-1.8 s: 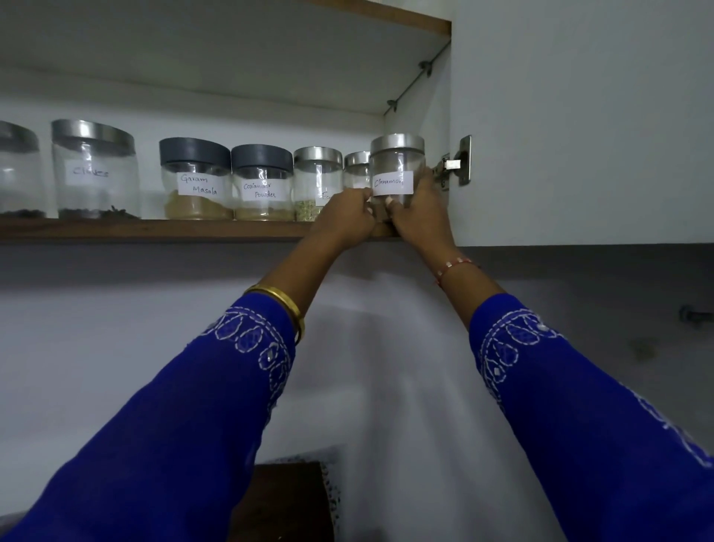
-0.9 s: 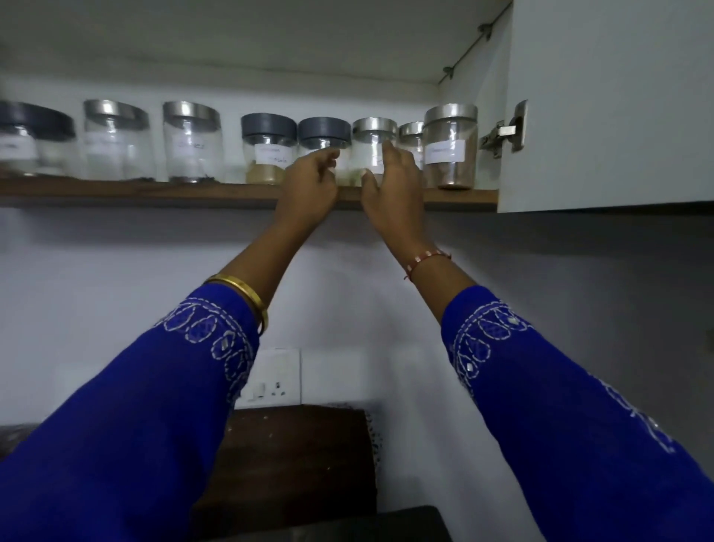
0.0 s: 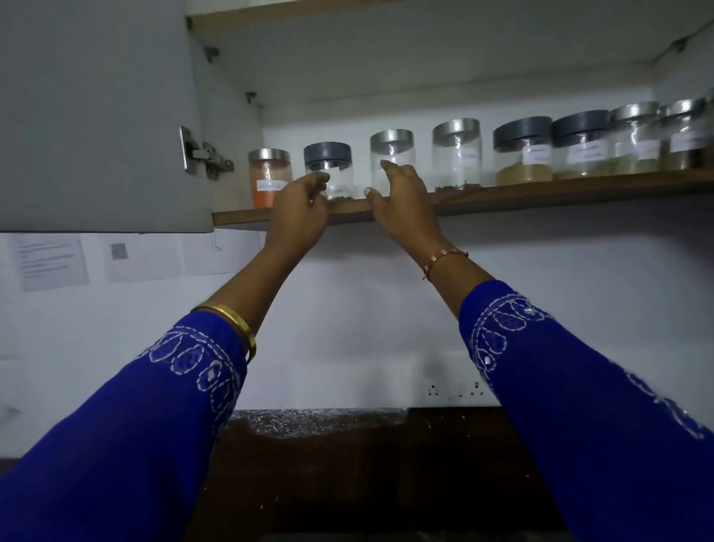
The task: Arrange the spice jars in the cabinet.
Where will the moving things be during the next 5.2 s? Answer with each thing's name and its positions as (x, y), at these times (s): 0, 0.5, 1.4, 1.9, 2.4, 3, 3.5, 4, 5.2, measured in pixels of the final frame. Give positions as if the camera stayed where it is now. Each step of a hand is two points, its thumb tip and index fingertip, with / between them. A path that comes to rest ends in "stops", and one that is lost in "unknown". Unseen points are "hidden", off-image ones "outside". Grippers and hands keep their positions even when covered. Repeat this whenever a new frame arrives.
red chilli powder jar with silver lid: (270, 179) (272, 179) hidden hidden (283, 185) stops
black pepper jar with grey lid: (329, 171) (331, 174) (328, 182) (325, 185) stops
black pepper jar with silver lid: (393, 162) (393, 162) (393, 162) (393, 162) (393, 162) (393, 162) (395, 164) (387, 170) (381, 174)
cloves jar with silver lid: (457, 154) (457, 154) (457, 154) (457, 154) (457, 154) (457, 154) (457, 157) (432, 167) (418, 174)
left hand: (316, 193)/(324, 173) (278, 207)/(286, 190) unknown
right hand: (369, 185)/(385, 158) (330, 196)/(334, 175) (334, 181)/(337, 167) unknown

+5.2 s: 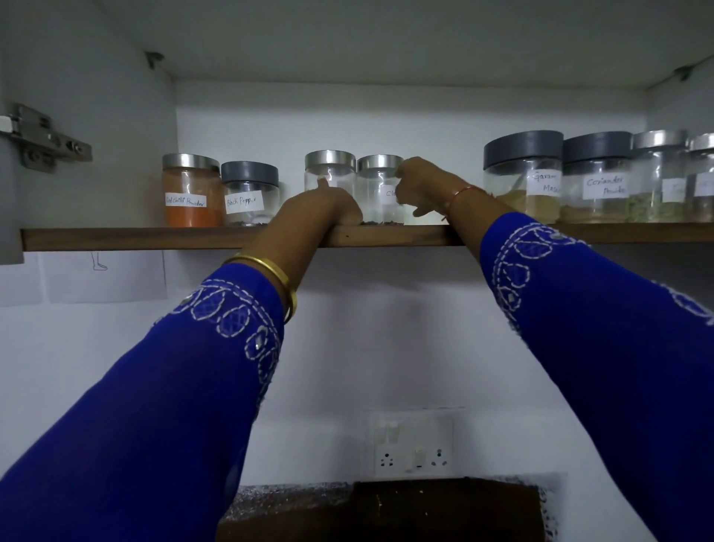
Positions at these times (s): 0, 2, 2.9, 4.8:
left hand: (350, 216)/(335, 191) (351, 208)/(344, 219) (512, 168)/(497, 151) unknown
right hand: (404, 192)/(399, 179) (387, 191)/(396, 189) (625, 134)/(634, 123) unknown

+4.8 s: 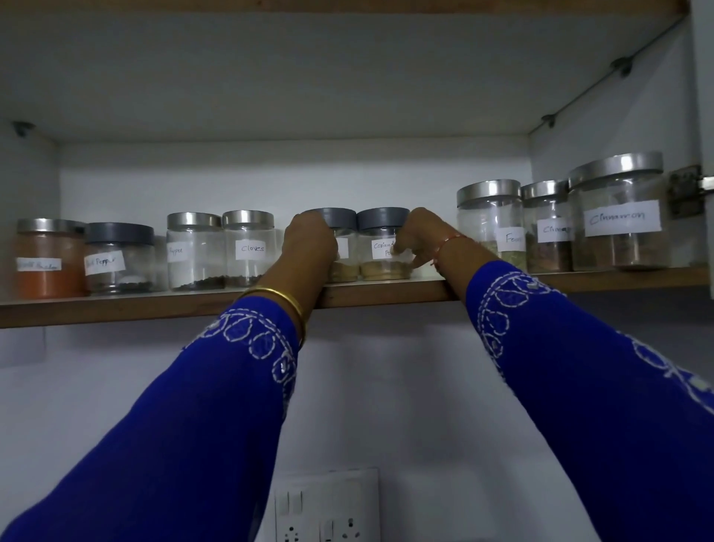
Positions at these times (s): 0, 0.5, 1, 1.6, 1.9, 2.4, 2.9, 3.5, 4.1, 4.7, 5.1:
fennel jar with silver lid: (492, 224) (492, 224) (492, 224) (492, 224) (492, 224) (492, 224) (492, 224) (504, 224) (486, 226) (471, 226) (468, 227)
larger cinnamon jar with silver lid: (619, 213) (619, 213) (619, 213) (619, 213) (619, 213) (619, 213) (628, 210) (611, 210) (602, 214) (605, 217) (620, 213)

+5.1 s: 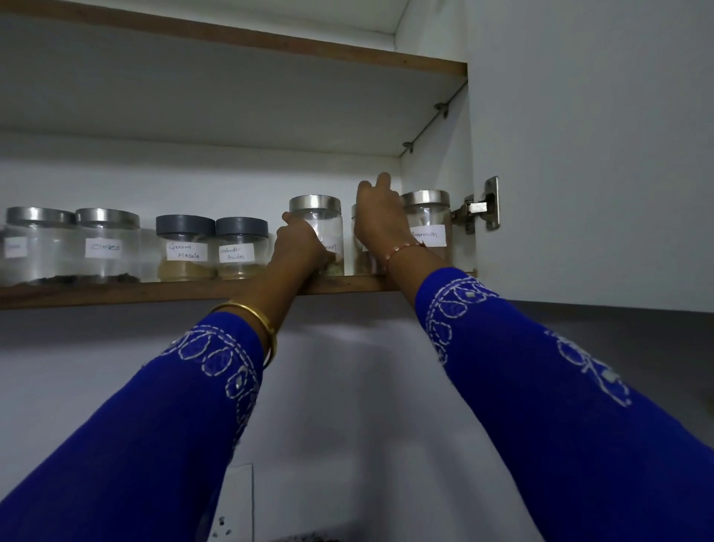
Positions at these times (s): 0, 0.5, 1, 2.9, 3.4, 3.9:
fennel jar with silver lid: (317, 235) (298, 236) (298, 236) hidden (290, 241) (290, 241)
smaller cinnamon jar with silver lid: (368, 238) (367, 240) (357, 240) hidden (335, 241) (335, 241)
left hand: (337, 256)/(284, 215) (315, 258)/(271, 221) (317, 258)/(272, 220) unknown

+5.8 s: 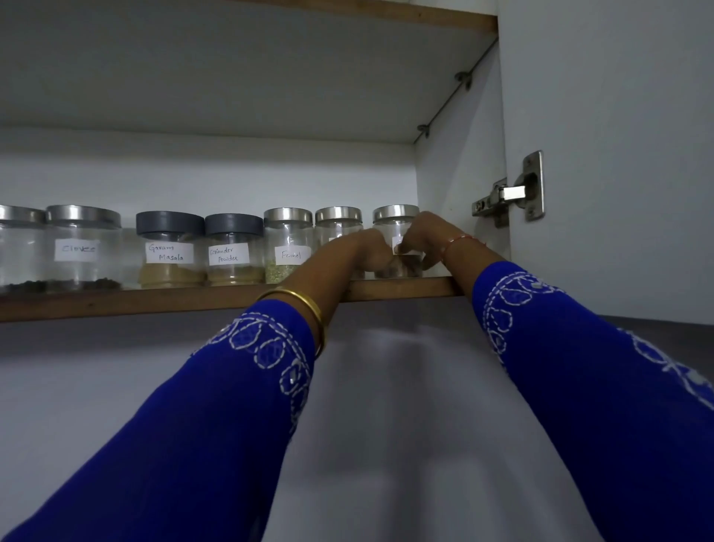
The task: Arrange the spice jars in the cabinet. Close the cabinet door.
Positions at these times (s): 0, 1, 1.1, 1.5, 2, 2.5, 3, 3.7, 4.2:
left hand: (384, 259)/(380, 256) (277, 263)/(289, 239) (258, 269)/(271, 240) (141, 293)/(173, 261) outside unknown
right hand: (398, 250)/(410, 231) (377, 254)/(388, 257) (371, 254)/(385, 254) (291, 270)/(319, 245) outside/(13, 245) unknown

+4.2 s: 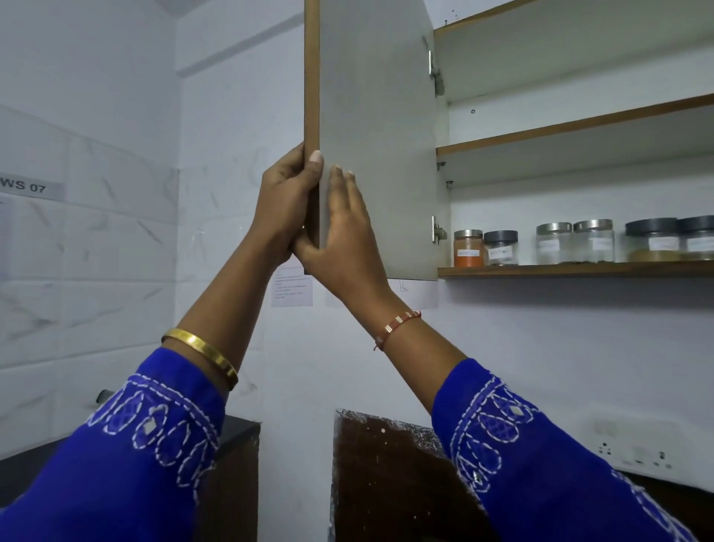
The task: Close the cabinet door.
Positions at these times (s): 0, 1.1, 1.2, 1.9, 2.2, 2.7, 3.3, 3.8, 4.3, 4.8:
wood-grain cabinet door with white inner face: (376, 129) (624, 115) (616, 127) (556, 168) (547, 175) (544, 184) (515, 178) stops
left hand: (318, 155)/(334, 146) (688, 208)/(682, 166) (688, 219)/(685, 175) (664, 249)/(665, 212) (657, 252)/(658, 215) (660, 259)/(663, 231) outside unknown
right hand: (292, 224)/(335, 162) outside outside (701, 250)/(705, 233) (691, 253)/(694, 239) (699, 266)/(700, 254) outside unknown

